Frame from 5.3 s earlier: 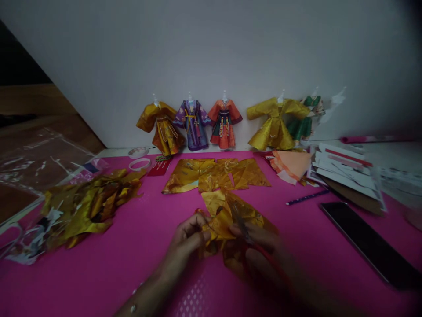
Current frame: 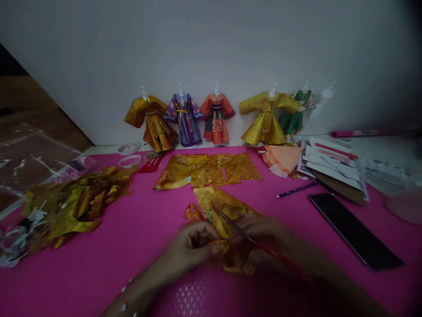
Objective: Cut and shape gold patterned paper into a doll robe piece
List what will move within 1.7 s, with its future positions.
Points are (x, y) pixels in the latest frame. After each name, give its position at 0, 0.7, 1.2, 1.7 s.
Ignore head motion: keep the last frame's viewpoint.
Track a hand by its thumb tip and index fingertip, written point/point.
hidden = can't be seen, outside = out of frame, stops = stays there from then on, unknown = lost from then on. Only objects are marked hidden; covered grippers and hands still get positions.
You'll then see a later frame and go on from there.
red-handled scissors: (253, 241) (261, 214) (258, 209) hidden
left hand: (227, 247)/(219, 248) (202, 222)/(202, 212) (199, 214)/(192, 203) (205, 223)/(200, 211)
right hand: (244, 261)/(229, 258) (256, 224)/(249, 232) (254, 218)/(247, 226) unknown

